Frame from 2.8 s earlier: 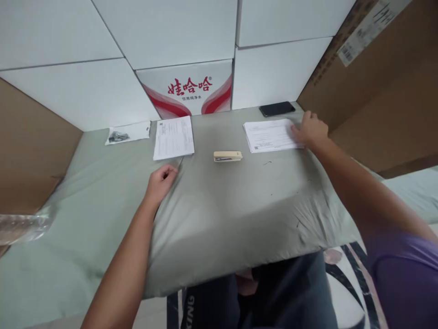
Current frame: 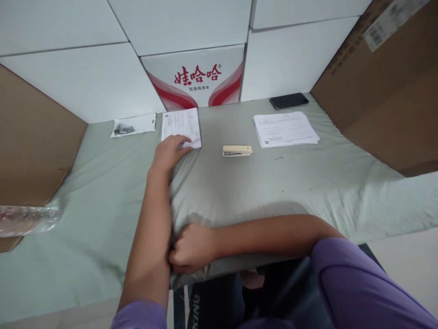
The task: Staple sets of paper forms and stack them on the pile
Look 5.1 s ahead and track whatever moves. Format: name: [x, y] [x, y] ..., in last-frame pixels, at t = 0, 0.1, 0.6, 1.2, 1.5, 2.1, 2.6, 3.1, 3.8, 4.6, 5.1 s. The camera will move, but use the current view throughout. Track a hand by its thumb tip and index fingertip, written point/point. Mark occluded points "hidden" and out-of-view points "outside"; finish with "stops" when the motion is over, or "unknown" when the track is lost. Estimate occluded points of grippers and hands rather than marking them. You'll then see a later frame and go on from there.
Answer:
set of printed paper forms: [181, 128] [181, 128] [181, 129] [170, 121] [207, 161] [223, 156] [226, 161] [228, 162] [221, 183] [223, 204] [227, 193]
left hand: [192, 147]/[191, 142] [191, 147]/[191, 143] [187, 142]/[189, 141] [118, 108]/[122, 97] [153, 142]/[149, 134] [194, 163]/[194, 163] [206, 170]/[204, 166] [201, 169]/[201, 166] [179, 154]/[190, 166] [202, 178]/[199, 177] [205, 175]/[203, 181]
right hand: [171, 268]/[183, 259] [172, 267]/[183, 258] [172, 267]/[183, 257] [197, 171]/[201, 159] [239, 173]/[228, 168] [253, 163]/[245, 162] [256, 164]/[249, 162] [258, 162]/[254, 164] [254, 189]/[246, 185] [246, 186]/[234, 171] [243, 174]/[243, 179]

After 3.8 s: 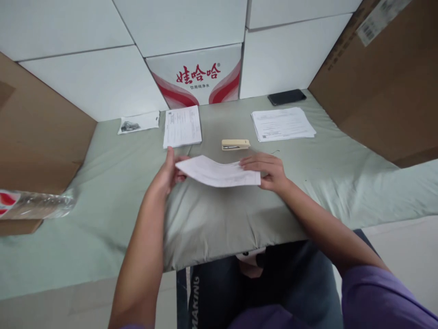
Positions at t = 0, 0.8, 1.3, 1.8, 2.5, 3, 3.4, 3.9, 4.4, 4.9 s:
set of printed paper forms: [219, 172] [221, 192] [226, 183] [228, 183] [232, 182] stops
left hand: [181, 147]/[191, 158] [202, 169]/[200, 168] [205, 166]/[204, 173] [207, 165]/[206, 162] [214, 160]/[215, 153] stops
right hand: [250, 176]/[242, 173] [242, 175]/[232, 162] [240, 165]/[241, 171] [251, 156]/[250, 152] [229, 124]/[226, 125] [226, 132]/[224, 134] stops

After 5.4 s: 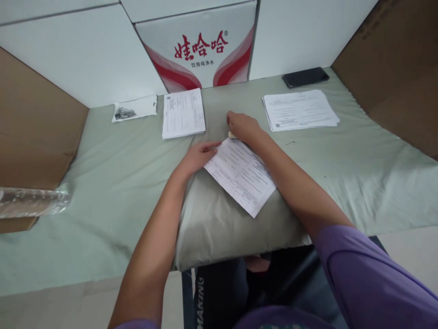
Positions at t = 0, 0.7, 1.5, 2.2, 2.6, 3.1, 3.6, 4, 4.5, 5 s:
left hand: [220, 151]/[222, 144] [208, 140]/[209, 137] [232, 133]/[229, 136] [232, 134]/[227, 134] [230, 133]/[228, 133] [230, 134]/[228, 133] [230, 134]/[228, 134] [229, 134]/[227, 134] [228, 131]/[224, 137] [229, 143]/[224, 143]

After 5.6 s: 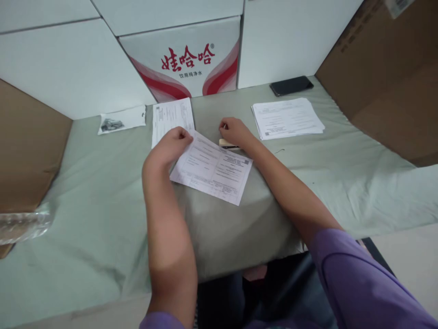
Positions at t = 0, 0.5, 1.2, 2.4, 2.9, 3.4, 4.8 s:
set of printed paper forms: [211, 169] [192, 156] [230, 127] [288, 114] stops
left hand: [193, 140]/[190, 141] [162, 119]/[173, 105] [176, 82]/[185, 81] [206, 113]/[207, 112] [216, 119]/[216, 118] [214, 117]/[214, 118] [208, 114]/[209, 117]
right hand: [223, 129]/[219, 131] [218, 128]/[216, 131] [266, 100]/[249, 98] [321, 94]/[314, 96] [317, 99]/[313, 100] [313, 105]/[308, 102] [283, 140]/[268, 125]

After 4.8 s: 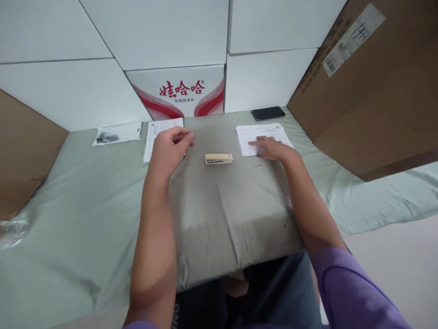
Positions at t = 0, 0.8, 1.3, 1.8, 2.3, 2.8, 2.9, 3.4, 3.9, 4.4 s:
set of printed paper forms: [162, 136] [162, 136] [162, 138] [161, 139] [161, 139] [162, 134] [160, 133] [149, 129] [207, 187] [190, 171]
left hand: [194, 135]/[195, 137] [178, 157]/[175, 149] unknown
right hand: [260, 156]/[249, 144] [198, 189]/[190, 187] [187, 215]/[181, 213] [188, 214]/[181, 211] [188, 212]/[181, 210] [188, 210]/[180, 208] [188, 208]/[180, 207] [188, 197]/[183, 194] [218, 171]/[216, 167] [222, 176]/[219, 162]

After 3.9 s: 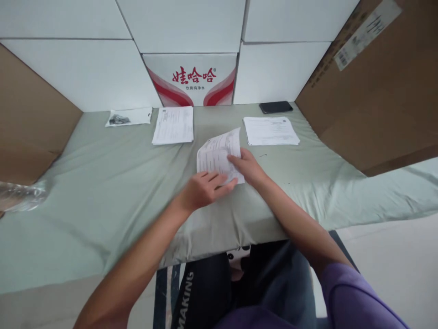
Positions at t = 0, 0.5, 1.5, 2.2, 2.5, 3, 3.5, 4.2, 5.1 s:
set of printed paper forms: [220, 158] [208, 137] [213, 146] [219, 149] [216, 150] [217, 146] [212, 144] [218, 164] [220, 180]
left hand: [228, 181]/[231, 180] [191, 154]/[197, 151] [186, 153]/[183, 146] [197, 159]/[198, 154] [196, 159]/[195, 153] [195, 158]/[196, 156] [192, 157]/[194, 152] [194, 161]/[198, 162] [194, 162]/[195, 167]
right hand: [226, 153]/[224, 151] [232, 154]/[228, 144] [236, 152]/[234, 145] [241, 156]/[235, 153] [241, 155]/[235, 151] [243, 153]/[238, 152] [242, 152]/[237, 147] [248, 144]/[236, 154] [231, 169]/[226, 164]

